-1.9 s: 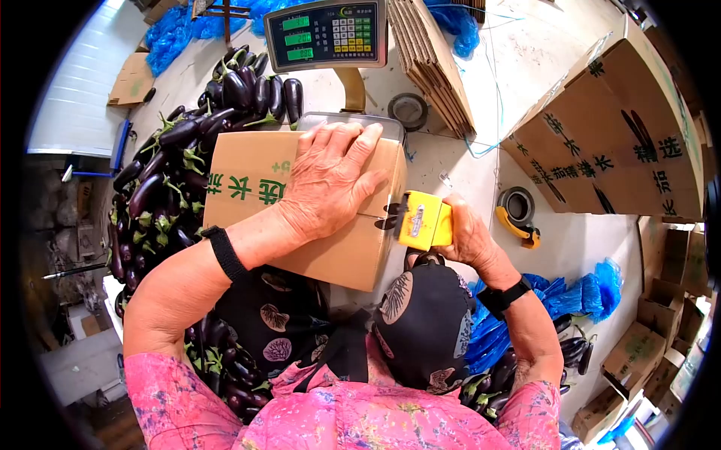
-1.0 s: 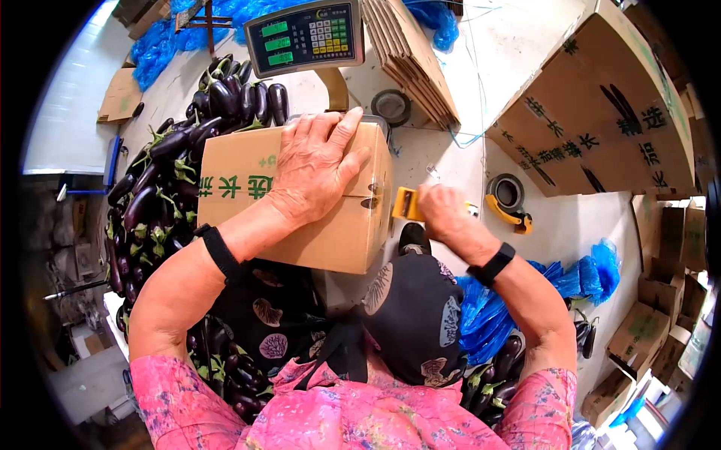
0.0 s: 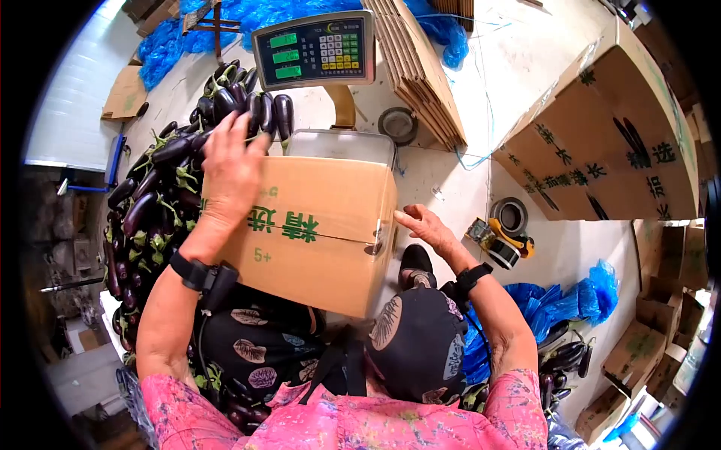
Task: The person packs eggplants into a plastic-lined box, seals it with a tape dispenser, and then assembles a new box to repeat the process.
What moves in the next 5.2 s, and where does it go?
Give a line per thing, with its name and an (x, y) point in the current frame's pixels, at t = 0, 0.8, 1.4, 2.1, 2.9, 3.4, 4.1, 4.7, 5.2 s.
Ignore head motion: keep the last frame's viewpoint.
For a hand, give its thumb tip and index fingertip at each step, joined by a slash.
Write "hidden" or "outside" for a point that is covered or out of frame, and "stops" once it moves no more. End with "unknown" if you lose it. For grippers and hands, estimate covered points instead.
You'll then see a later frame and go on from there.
cardboard box with green print: (306, 233) (231, 214) (151, 289) (256, 257) (321, 237) (314, 263) stops
blue plastic liner bag: hidden hidden hidden hidden hidden hidden (495, 333) (516, 351) outside
left hand: (261, 140)/(252, 119) (149, 205)/(169, 214) (149, 224)/(168, 206) (229, 235)/(233, 227) (267, 221)/(288, 219) (246, 263)/(255, 252) (203, 244)/(207, 230) (189, 243)/(196, 219) outside/(496, 405)
right hand: (397, 214)/(406, 214) (325, 208)/(329, 207) (216, 336)/(198, 322) (309, 229)/(303, 205) (363, 213)/(369, 213) (560, 286)/(566, 276) (494, 340)/(503, 343) (533, 349)/(536, 351) outside

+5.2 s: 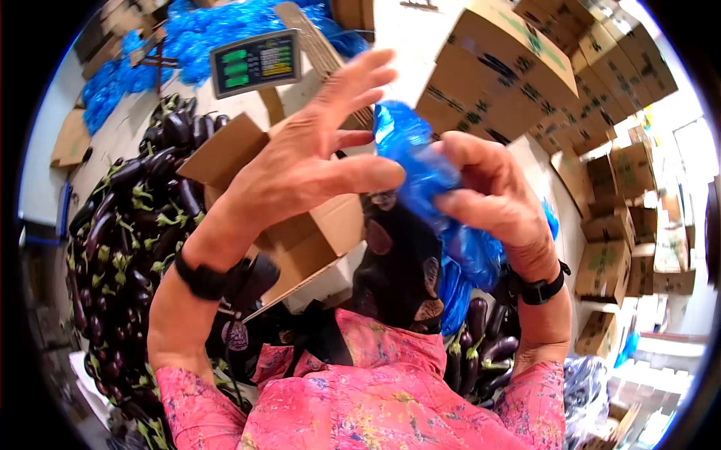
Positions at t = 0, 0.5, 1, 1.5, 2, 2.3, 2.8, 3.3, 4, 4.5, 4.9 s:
blue plastic liner bag: (426, 180) (274, 213) (299, 237) (320, 236) (290, 166) (254, 167) (243, 186) (244, 182) (239, 169) (213, 182) (253, 197)
left hand: (402, 167)/(388, 60) (217, 191)/(218, 197) (243, 214)/(255, 179) (308, 261)/(325, 218) (279, 171)/(280, 163) (200, 141)/(209, 135) (206, 138)/(216, 136) (220, 174)/(211, 162) (172, 163)/(180, 148) (129, 171)/(135, 161) (137, 161)/(142, 155)
right hand: (443, 200)/(424, 170) (343, 192)/(328, 167) (332, 223)/(318, 210) (325, 226)/(332, 233) (286, 151)/(280, 143) (303, 164)/(296, 161) (319, 136)/(311, 117) (229, 151)/(232, 151) (311, 110)/(310, 103) (332, 233)/(315, 230) (309, 325)/(271, 315)

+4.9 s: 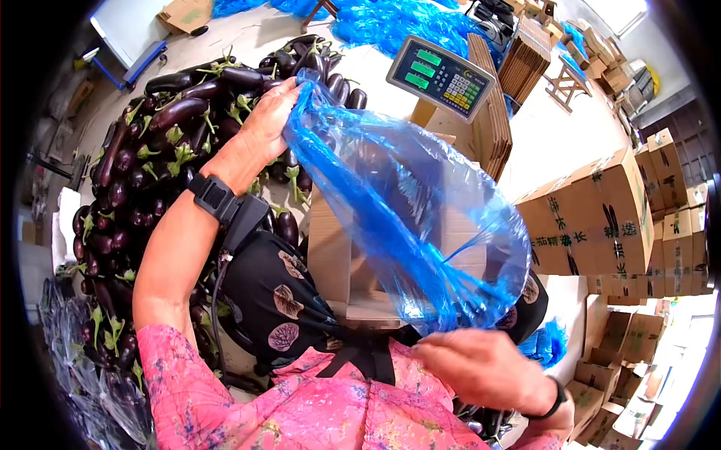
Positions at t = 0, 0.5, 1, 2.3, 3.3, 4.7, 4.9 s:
cardboard box with green print: (389, 231) (389, 231) (389, 231) (393, 223) (389, 210) (395, 218) (397, 220)
blue plastic liner bag: (411, 214) (368, 217) (383, 208) (393, 222) (388, 213) (396, 218) (396, 220)
left hand: (307, 85)/(318, 83) (314, 115)/(322, 126) (290, 159)/(293, 160) (319, 203)/(326, 207) (299, 245)/(296, 243) (316, 230)/(326, 219) (314, 231)/(323, 224)
right hand: (443, 369)/(419, 349) (410, 190)/(409, 165) (468, 126)/(468, 132) (402, 314)/(408, 271) (353, 327)/(333, 310) (476, 280)/(475, 270) (471, 276)/(473, 278)

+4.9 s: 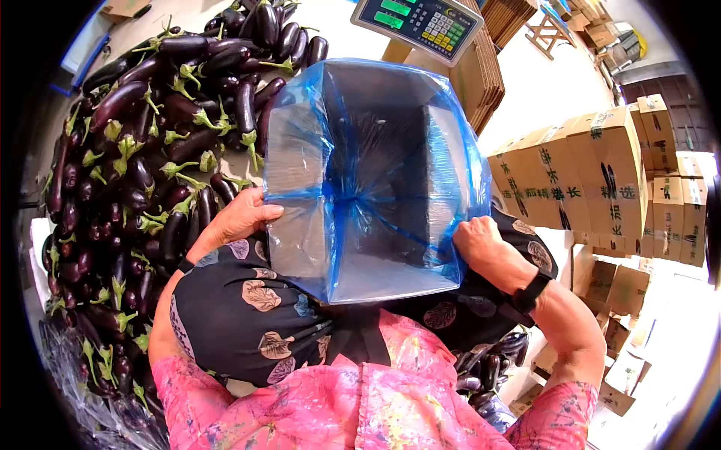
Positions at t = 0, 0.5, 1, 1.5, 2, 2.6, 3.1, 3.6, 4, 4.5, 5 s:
cardboard box with green print: (375, 182) (380, 184) (381, 181) (374, 164) stops
blue plastic liner bag: (375, 182) (376, 183) (369, 178) (399, 161) (396, 161) (373, 164) stops
purple eggplant: (206, 211) (206, 211) (206, 211) (206, 211) (200, 224) (234, 198) (293, 171) (370, 176) hidden hidden hidden
purple eggplant: hidden hidden hidden hidden hidden (160, 230) (160, 230) (160, 230) (160, 230) (178, 209) (329, 126)
left hand: (279, 209)/(289, 197) (281, 214)/(296, 197) (291, 212)/(303, 198) (229, 229)/(224, 224) (203, 239)/(204, 231) (226, 240)/(213, 181) (197, 154)/(213, 138) (184, 238)/(167, 220) (188, 231)/(181, 222) (228, 245)/(200, 221) (303, 114)/(311, 49)
right hand: (465, 240)/(467, 243) (492, 200)/(492, 199) (452, 138)/(464, 136) (368, 203)/(369, 193) (367, 198)/(366, 188) (271, 194)/(210, 158) (276, 196)/(311, 174) (345, 156)/(357, 154) (344, 175)/(349, 167) (349, 161)/(359, 165) (345, 108)/(341, 103)

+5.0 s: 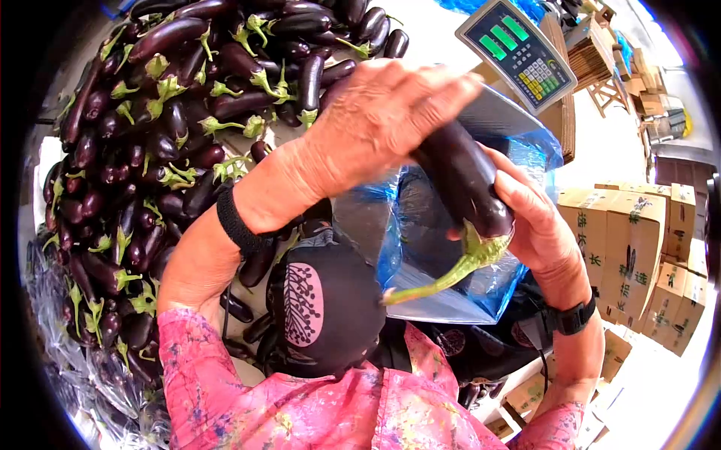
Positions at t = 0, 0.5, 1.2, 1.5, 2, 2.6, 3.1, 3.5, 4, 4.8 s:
purple eggplant: (456, 169) (430, 184) hidden hidden hidden hidden hidden hidden hidden hidden
purple eggplant: (261, 155) (261, 155) (264, 165) (249, 163) (485, 157) (448, 174) hidden hidden hidden hidden
purple eggplant: (199, 193) (199, 193) (199, 193) (199, 193) (199, 193) (199, 193) (201, 189) (211, 181) (452, 226) (411, 220)
purple eggplant: (224, 204) (224, 204) (224, 204) (224, 204) (224, 204) (224, 204) (224, 204) (224, 204) (224, 204) (254, 205)
left hand: (423, 137)/(477, 82) (231, 202)/(228, 187) (281, 185)/(269, 185) (238, 192)/(259, 188) (408, 171)/(425, 138) (231, 188)/(222, 167) (216, 199)/(202, 174) (204, 169)/(209, 152) (318, 135)/(330, 123) (252, 201)/(248, 183)
right hand: (503, 177)/(465, 142) (423, 189)/(457, 162) (410, 202)/(436, 167) (418, 183)/(423, 178) (498, 143)/(487, 116) (447, 185)/(454, 152) (448, 185)/(451, 161) (420, 187)/(415, 165) (463, 191)/(464, 158) (399, 208)/(424, 199)

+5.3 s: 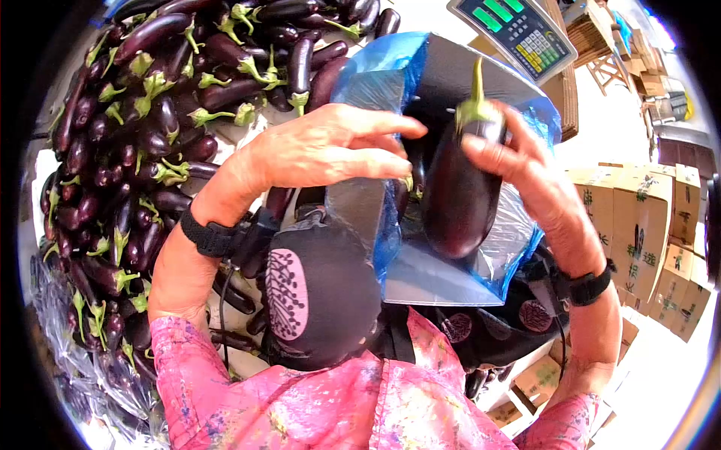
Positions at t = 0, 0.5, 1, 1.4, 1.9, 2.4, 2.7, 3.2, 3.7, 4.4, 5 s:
purple eggplant: (462, 189) (434, 214) (435, 216) (439, 175) (477, 195) (462, 216) (431, 209) (445, 205) (442, 208) (446, 217) (438, 203)
left hand: (396, 172)/(419, 128) (288, 192)/(291, 184) (275, 229)/(277, 220) (279, 174)/(283, 154) (404, 233)/(403, 144) (362, 185)/(372, 151) (305, 198)/(307, 182) (282, 246)/(287, 241) (290, 256)/(293, 252) (275, 244)/(278, 237) (286, 254)/(285, 246)
right hand: (471, 142)/(472, 108) (426, 206)/(451, 173) (423, 196)/(437, 172) (450, 124)/(452, 138) (482, 132)/(454, 148) (436, 193)/(461, 181) (415, 191)/(439, 188) (442, 177)/(441, 174) (436, 165)/(437, 158) (435, 172)/(436, 167) (435, 171)/(435, 145)

